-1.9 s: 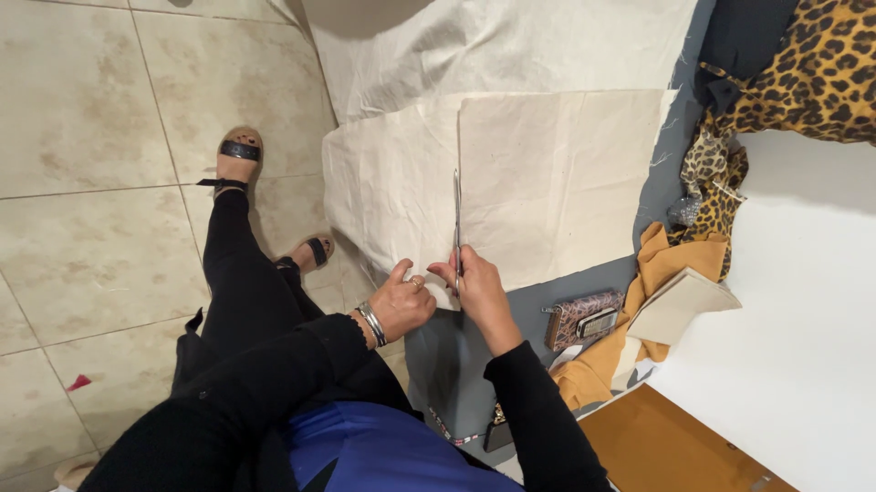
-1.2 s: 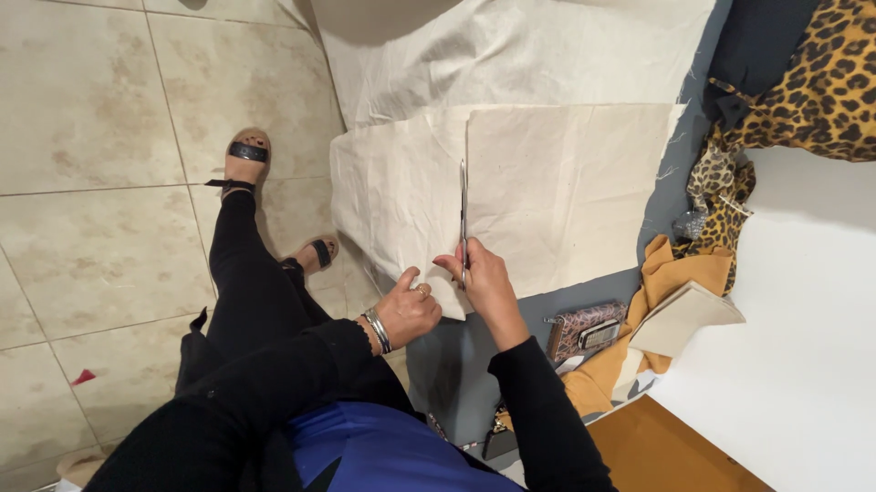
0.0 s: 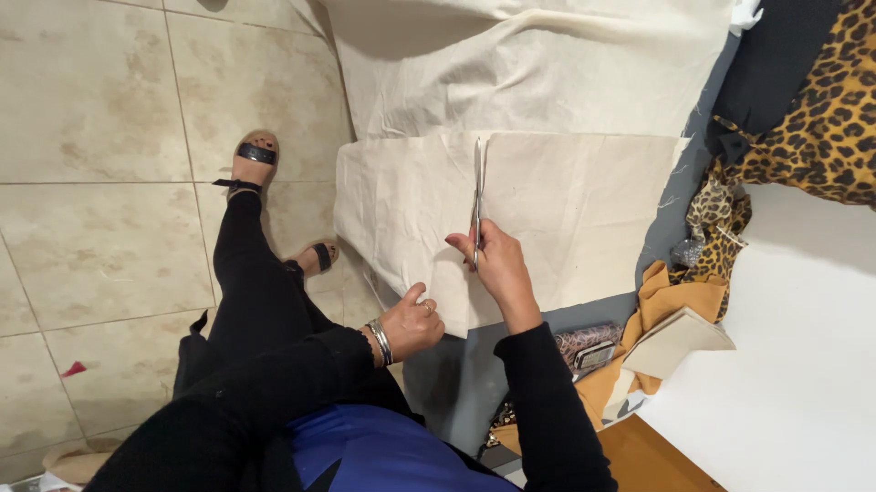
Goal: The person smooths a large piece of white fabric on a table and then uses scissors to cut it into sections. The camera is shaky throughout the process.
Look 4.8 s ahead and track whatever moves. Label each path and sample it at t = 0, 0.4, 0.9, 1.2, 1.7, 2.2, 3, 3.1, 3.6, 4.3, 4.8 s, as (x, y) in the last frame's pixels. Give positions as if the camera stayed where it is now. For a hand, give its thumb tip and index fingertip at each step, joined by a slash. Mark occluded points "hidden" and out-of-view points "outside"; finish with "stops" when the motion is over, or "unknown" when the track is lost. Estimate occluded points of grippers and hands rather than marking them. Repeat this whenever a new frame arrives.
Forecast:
metal scissors: (478, 205) (476, 200) (477, 194) (475, 201) (525, 258) (505, 271) (521, 284) (523, 287) (411, 180) (414, 124) (423, 126)
large cream fabric sheet: (486, 79) (483, 76) (488, 72) (483, 73) (492, 55) (477, 27) outside outside outside outside outside
left hand: (442, 318)/(432, 327) (440, 316)/(432, 326) (433, 314)/(424, 323) (412, 302)/(404, 310) (357, 273)/(345, 274) (322, 211)/(323, 202) outside outside outside outside outside
right hand: (447, 235)/(472, 251) (443, 227)/(467, 246) (446, 216)/(469, 236) (445, 235)/(465, 245) (473, 272)/(484, 285) (465, 278)/(487, 283) (495, 284)/(497, 301) (496, 283)/(496, 300) (393, 163)/(370, 183) (390, 93)/(371, 105) (398, 89)/(383, 106)

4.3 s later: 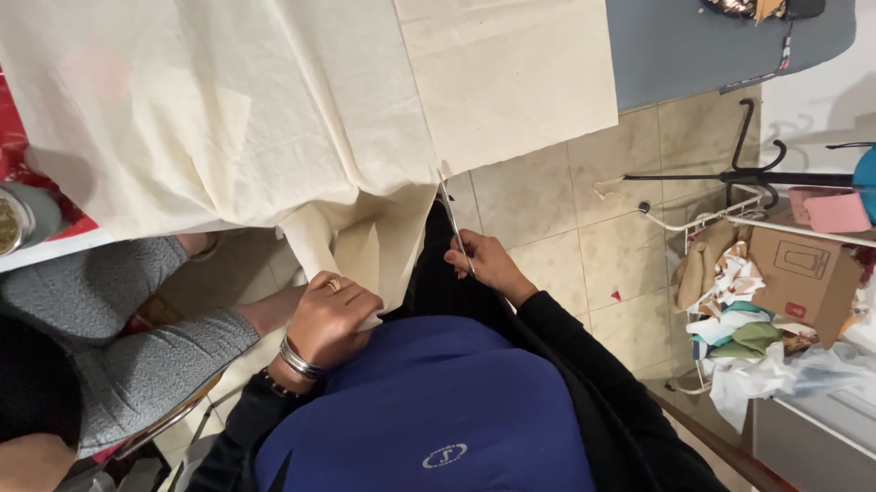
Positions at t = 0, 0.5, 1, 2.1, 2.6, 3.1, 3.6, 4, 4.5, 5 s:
metal scissors: (454, 225) (450, 210) (447, 204) (443, 179) (442, 177) (438, 162) (439, 157) (435, 143) (433, 137) (429, 124)
large cream fabric sheet: (233, 109) (233, 107) (237, 105) (229, 94) (225, 90) (224, 90) (226, 89) (225, 89) (219, 85) (215, 88)
left hand: (378, 309)/(374, 311) (380, 314)/(378, 316) (382, 314)/(377, 317) (375, 327)/(377, 325) (369, 331)/(381, 325) (368, 333)/(382, 329) (368, 338)/(384, 330) (371, 343)/(387, 333) (374, 343)/(389, 334) (397, 334)/(389, 337)
right hand: (444, 254)/(452, 256) (436, 240)/(446, 240) (432, 236)/(445, 236) (428, 213)/(442, 216) (428, 210)/(445, 214) (423, 190)/(437, 198) (422, 178)/(437, 192) (417, 169)/(435, 179) (412, 159)/(431, 172) (411, 152)/(430, 163)

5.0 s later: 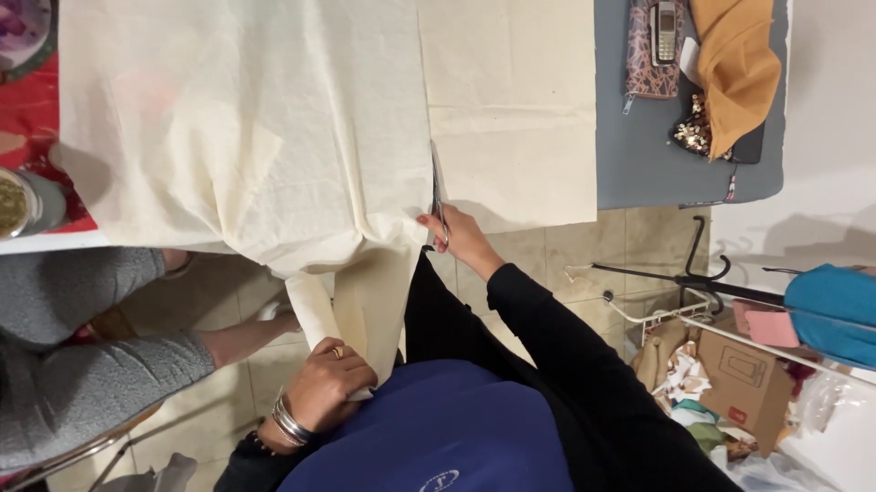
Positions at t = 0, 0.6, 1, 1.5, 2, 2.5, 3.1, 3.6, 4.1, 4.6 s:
metal scissors: (438, 195) (436, 182) (433, 161) (432, 146) (428, 133) (425, 125) (421, 94) (420, 78) (421, 61) (415, 40)
large cream fabric sheet: (260, 133) (248, 145) (241, 140) (241, 134) (241, 132) (241, 132) (247, 134) (253, 139) (253, 141) (258, 147)
left hand: (377, 386)/(367, 388) (380, 388)/(370, 392) (371, 390)/(369, 391) (370, 392)/(367, 396) (360, 392)/(362, 391) (360, 389)/(361, 389) (360, 397)/(361, 395) (366, 423)/(370, 401) (379, 401)/(373, 403) (385, 394)/(381, 403)
right hand: (418, 216)/(432, 228) (416, 198)/(431, 213) (414, 176)/(427, 194) (412, 161)/(425, 180) (408, 148)/(423, 167) (405, 140)/(424, 161) (401, 107)/(415, 130) (400, 90)/(416, 113) (401, 74)/(418, 95) (397, 49)/(413, 73)

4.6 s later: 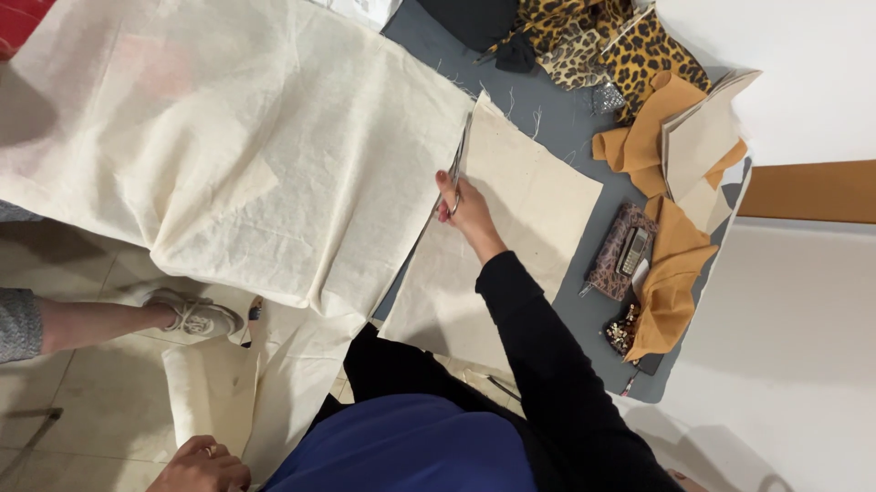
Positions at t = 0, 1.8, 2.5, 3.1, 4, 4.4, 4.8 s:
metal scissors: (456, 167) (552, 402) (563, 404) (503, 418) (510, 407) (496, 397) (503, 390)
large cream fabric sheet: (246, 161) (324, 234) (399, 234) (424, 266) stops
left hand: (245, 478)/(235, 486) (268, 180)/(250, 143) (396, 260)/(406, 231) (533, 330)/(537, 292) (529, 330)/(538, 296) (519, 327)/(534, 295) (521, 326)/(534, 295)
right hand: (438, 171)/(437, 186) (531, 395)/(538, 390) (558, 427)/(547, 427) (512, 459)/(480, 450) (526, 444)/(485, 438) (508, 440)/(473, 433) (518, 430)/(480, 423)

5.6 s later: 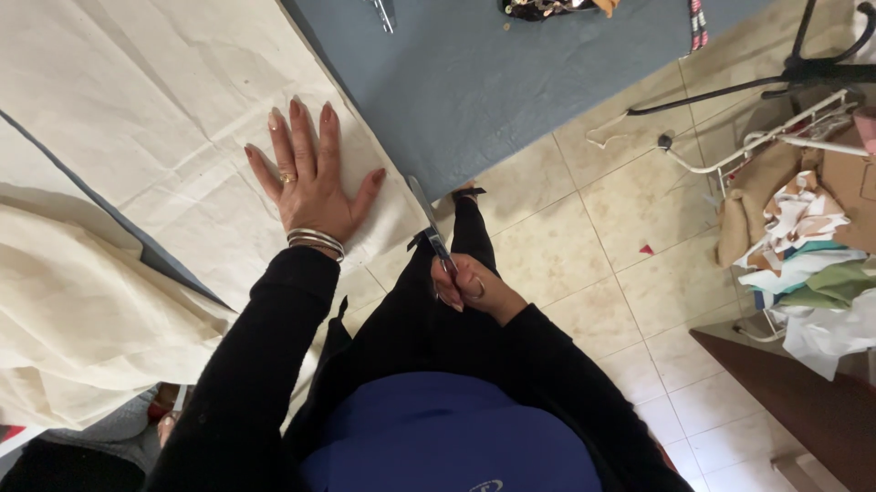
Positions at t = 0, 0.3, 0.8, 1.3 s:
metal scissors: (435, 235) (427, 231) (427, 227) (419, 213)
left hand: (383, 168)/(328, 106) (371, 164)/(328, 108) (370, 163)/(328, 107) (357, 159)/(324, 110)
right hand: (469, 274)/(447, 285) (466, 263)/(438, 276) (462, 262)/(431, 274) (443, 243)/(434, 262)

